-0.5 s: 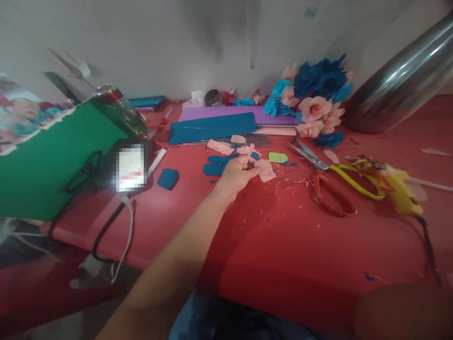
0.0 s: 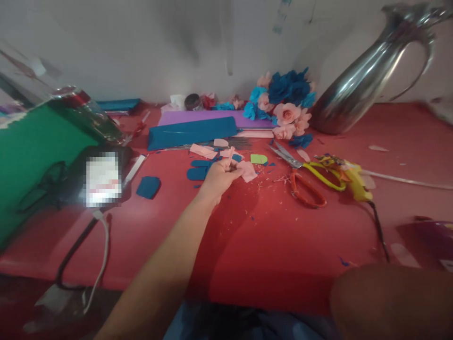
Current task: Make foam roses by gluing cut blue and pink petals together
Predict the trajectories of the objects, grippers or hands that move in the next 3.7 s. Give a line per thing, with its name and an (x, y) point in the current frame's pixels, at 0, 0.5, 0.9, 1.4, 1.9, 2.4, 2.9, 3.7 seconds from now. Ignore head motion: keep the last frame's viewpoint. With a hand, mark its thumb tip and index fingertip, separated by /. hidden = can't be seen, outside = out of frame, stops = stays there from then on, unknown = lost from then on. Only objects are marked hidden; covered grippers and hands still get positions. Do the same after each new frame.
pink foam petal: (247, 171) (247, 171) (247, 171) (248, 167) (246, 163) (249, 165) (249, 164) (249, 155)
small rolled pink rose bud: (229, 161) (226, 162) (219, 154) (224, 161) (216, 156) (224, 158) (223, 158) (225, 155)
left hand: (245, 170)/(243, 170) (245, 170)/(241, 170) (239, 164)/(235, 166) (247, 165)/(242, 167) (242, 161)/(235, 165) (246, 164)/(242, 168) (246, 164)/(242, 164) (250, 165)/(247, 170)

